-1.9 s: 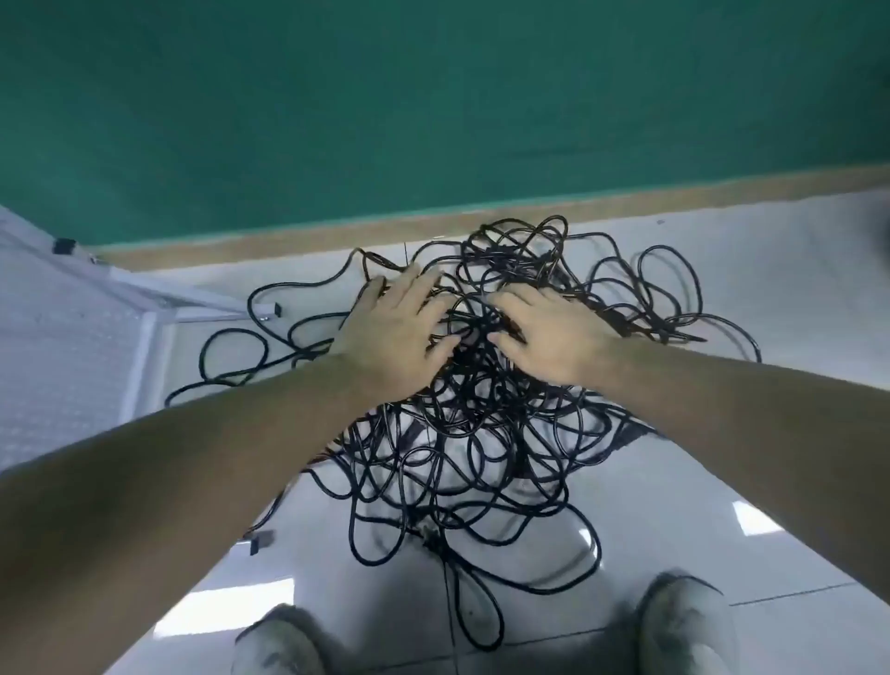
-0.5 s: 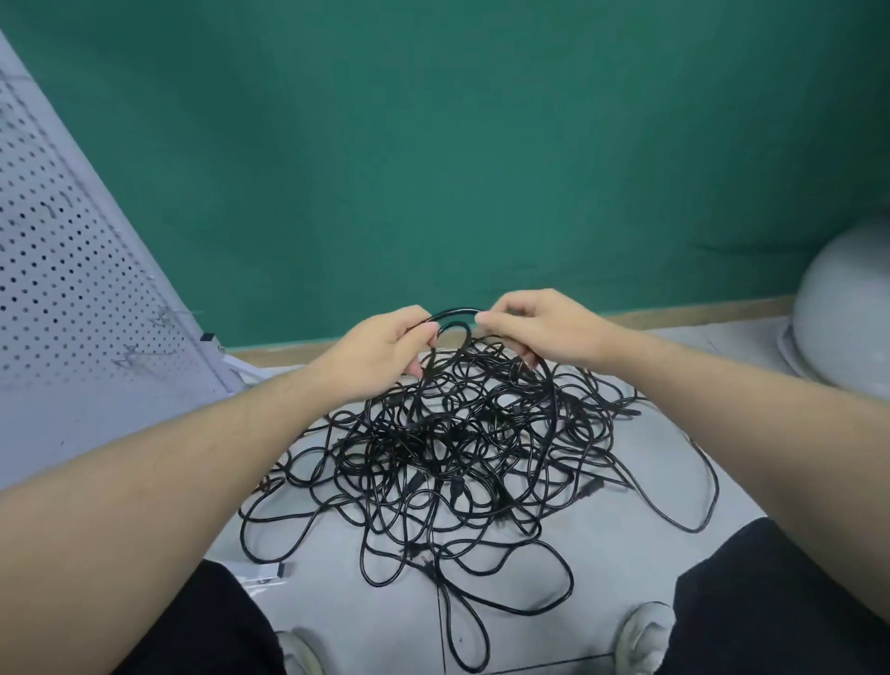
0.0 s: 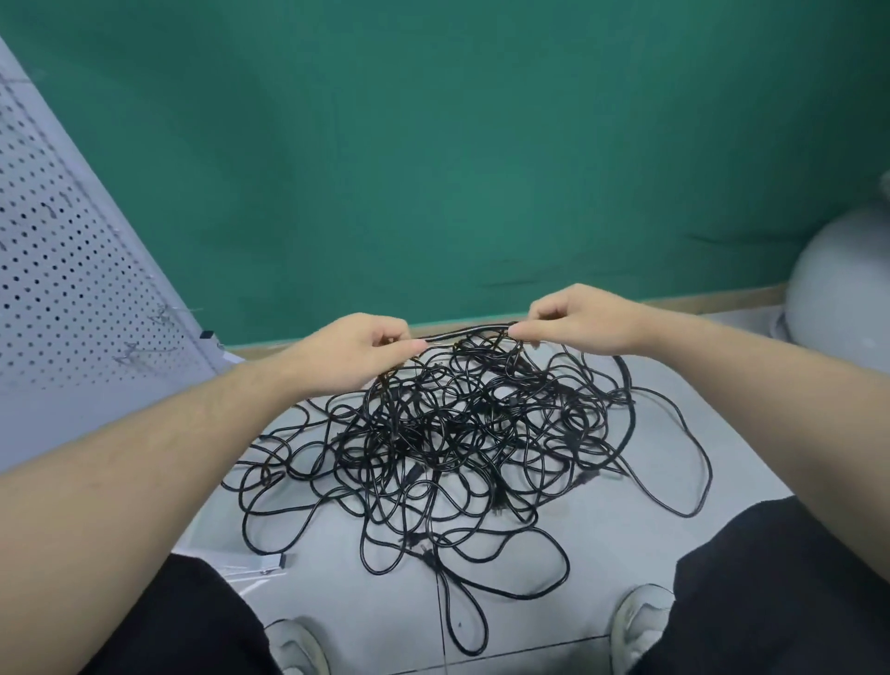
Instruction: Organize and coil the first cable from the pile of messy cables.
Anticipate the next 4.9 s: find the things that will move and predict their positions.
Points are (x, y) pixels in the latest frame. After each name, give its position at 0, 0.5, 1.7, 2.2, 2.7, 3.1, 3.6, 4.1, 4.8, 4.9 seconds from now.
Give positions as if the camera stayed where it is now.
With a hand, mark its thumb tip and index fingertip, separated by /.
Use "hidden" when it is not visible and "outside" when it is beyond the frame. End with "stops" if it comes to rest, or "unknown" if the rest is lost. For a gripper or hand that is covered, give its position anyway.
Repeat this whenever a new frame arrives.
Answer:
black power cable: (470, 330) (482, 340) (568, 356) (618, 332) (631, 345) (685, 398) (650, 330) (657, 398) (646, 343) (639, 333)
left hand: (425, 342)/(387, 364) (490, 366)/(472, 373) (559, 328)/(532, 356) (541, 395)/(490, 399) (584, 328)/(598, 314) (598, 334)/(613, 339) (527, 376)/(520, 399) (582, 355)/(593, 296) (547, 323)/(558, 347) (558, 321)/(564, 317)
right hand: (507, 328)/(537, 348) (508, 338)/(510, 344) (612, 339)/(585, 339) (628, 301)/(695, 320) (677, 380)/(647, 378) (597, 340)/(625, 350) (680, 313)/(744, 334) (615, 359)/(600, 356) (665, 354)/(686, 359) (665, 364)/(649, 342)

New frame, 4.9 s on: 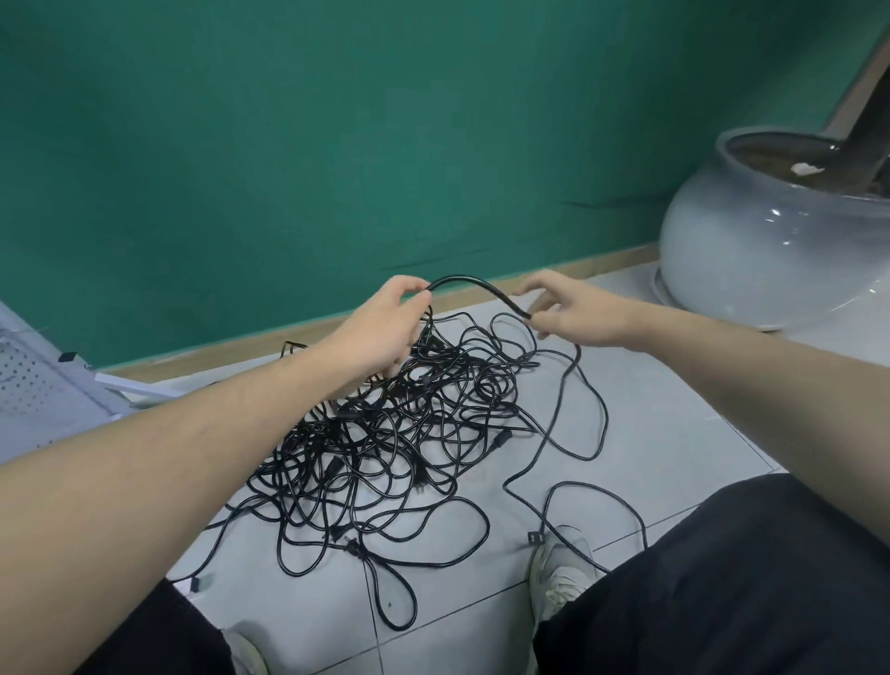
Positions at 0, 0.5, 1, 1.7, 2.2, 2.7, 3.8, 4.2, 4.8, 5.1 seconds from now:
black power cable: (501, 295) (475, 289) (512, 327) (516, 240) (602, 373) (595, 365) (592, 354) (467, 296) (510, 359) (405, 337)
left hand: (422, 292)/(433, 289) (425, 378)/(394, 397) (399, 318)/(404, 302) (407, 335)/(409, 370) (430, 333)/(438, 288) (441, 318)/(432, 364) (428, 340)/(402, 374) (374, 309)/(397, 274) (363, 329)/(368, 388) (344, 340)/(338, 353)
right hand: (527, 321)/(513, 303) (494, 274)/(524, 280) (524, 352)/(519, 324) (516, 248)/(545, 261) (473, 342)/(468, 330) (464, 315)/(523, 307) (461, 291)/(521, 287) (476, 315)/(488, 334) (410, 326)/(469, 306) (439, 329)/(471, 331)

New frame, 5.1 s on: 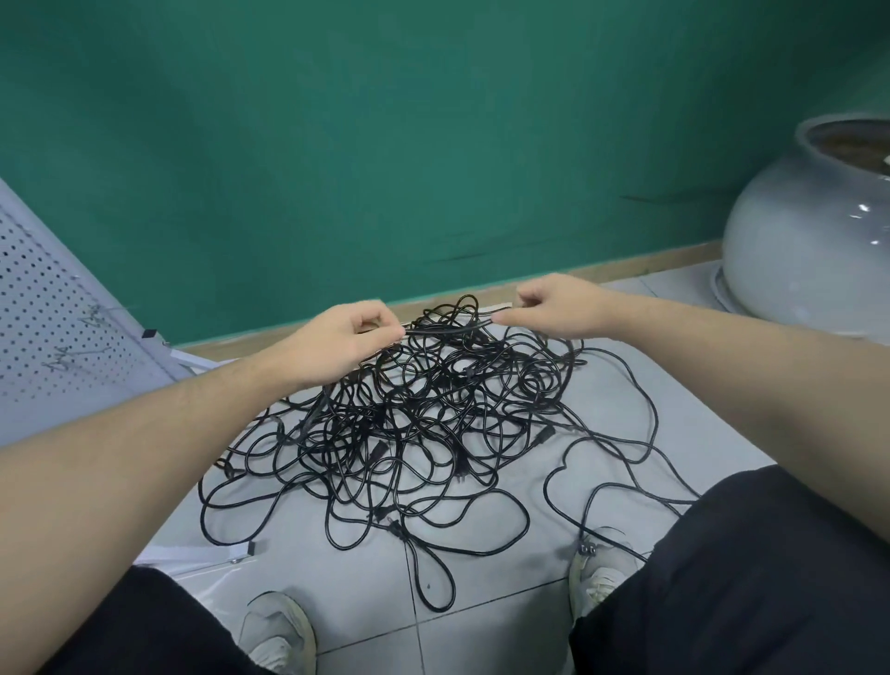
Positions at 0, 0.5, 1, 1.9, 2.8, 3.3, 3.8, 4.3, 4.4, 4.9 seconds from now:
black power cable: (459, 327) (396, 295) (447, 286) (429, 279) (379, 284) (416, 331) (390, 293) (430, 313) (416, 315) (426, 290)
left hand: (402, 327)/(395, 340) (389, 252)/(413, 274) (370, 312)/(377, 317) (366, 342)/(366, 368) (367, 305)/(383, 365) (380, 325)/(388, 306) (380, 299)/(396, 344) (378, 308)/(378, 276) (388, 311)/(388, 265) (390, 331)/(377, 384)
right hand: (493, 320)/(525, 324) (403, 294)/(435, 310) (507, 300)/(488, 282) (463, 260)/(513, 289) (382, 261)/(432, 278) (448, 333)/(431, 302) (391, 288)/(437, 292) (467, 329)/(448, 312) (437, 333)/(419, 322) (433, 261)/(492, 269)

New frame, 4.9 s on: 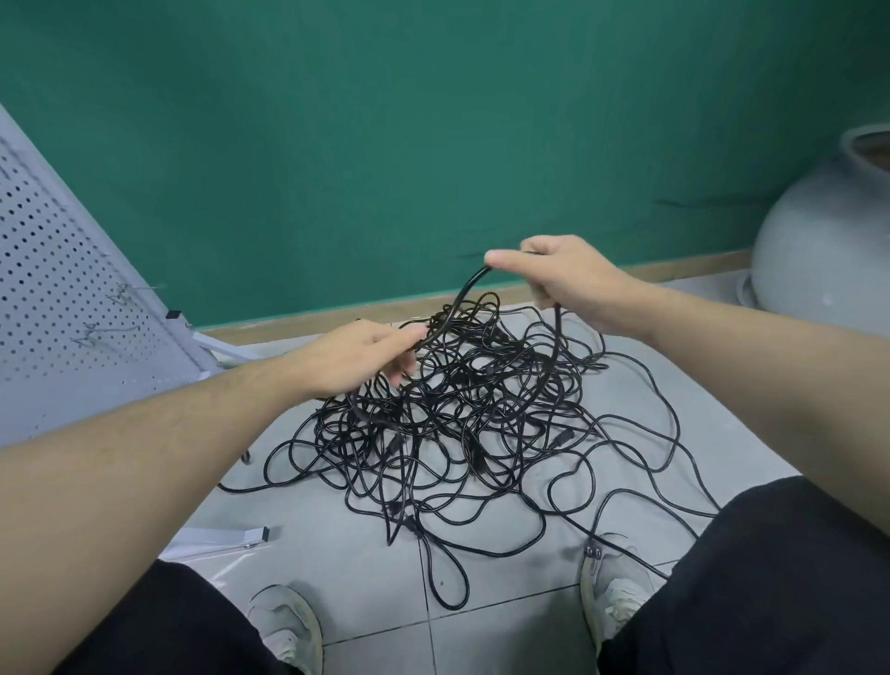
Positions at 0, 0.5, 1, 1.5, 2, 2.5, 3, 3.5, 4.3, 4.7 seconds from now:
black power cable: (470, 283) (468, 319) (455, 265) (479, 314) (465, 294) (499, 293) (499, 284) (525, 340) (550, 282) (538, 304)
left hand: (431, 323)/(413, 376) (436, 319)/(434, 327) (454, 335)/(435, 366) (447, 315)/(459, 296) (456, 308)/(454, 352) (459, 282)/(479, 256) (486, 376)/(458, 395) (489, 324)/(501, 294) (526, 312)/(539, 324) (543, 303)/(552, 252)
right hand: (481, 253)/(540, 264) (503, 338)/(487, 343) (481, 234)/(530, 248) (509, 325)/(484, 309) (472, 289)/(523, 293) (525, 324)/(526, 318) (514, 259)/(578, 273) (565, 357)/(541, 343) (565, 265)/(614, 281) (543, 289)/(565, 323)

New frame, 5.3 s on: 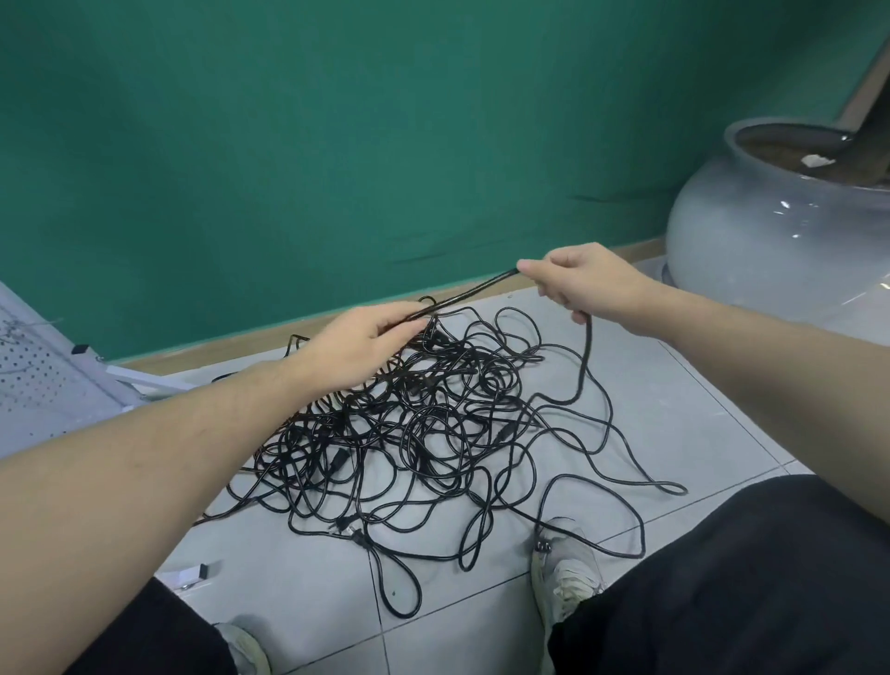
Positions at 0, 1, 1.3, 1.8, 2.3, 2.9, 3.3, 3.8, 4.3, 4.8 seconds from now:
black power cable: (484, 285) (499, 304) (489, 309) (482, 283) (438, 313) (369, 284) (360, 261) (312, 285) (315, 295) (260, 241)
left hand: (419, 322)/(439, 315) (422, 321)/(433, 324) (462, 275)/(467, 261) (448, 372)/(429, 388) (434, 303)/(444, 289) (384, 321)/(383, 347) (317, 295)/(324, 314) (331, 320)/(318, 333) (259, 304)/(266, 319) (267, 285)/(278, 314)
right hand: (517, 267)/(546, 293) (530, 285)/(562, 295) (509, 333)/(495, 331) (500, 273)/(561, 275) (503, 319)/(490, 295) (389, 268)/(429, 281) (413, 286)/(414, 310) (324, 263)/(345, 277) (366, 317)/(363, 315) (276, 231)/(278, 251)

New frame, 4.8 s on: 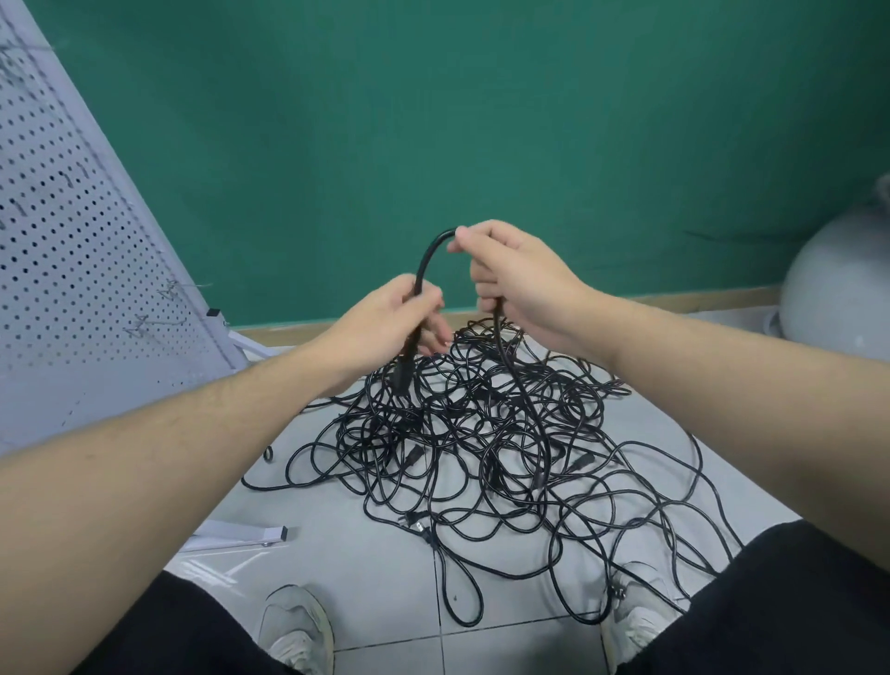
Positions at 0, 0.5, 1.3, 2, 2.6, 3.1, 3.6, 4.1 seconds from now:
black power cable: (438, 242) (510, 299) (452, 255) (498, 293) (501, 283) (505, 283) (499, 283) (416, 265)
left hand: (433, 282)/(437, 310) (483, 296)/(489, 344) (445, 283)/(466, 273) (508, 342)/(494, 317) (477, 306)/(474, 341) (518, 321)/(501, 357) (517, 294)/(532, 331) (425, 258)/(448, 288)
right hand: (456, 235)/(454, 253) (508, 241)/(488, 244) (479, 389)/(505, 400) (505, 286)/(552, 297) (535, 259)/(533, 271) (529, 247)/(534, 272) (540, 252)/(503, 283) (506, 383)/(548, 390)

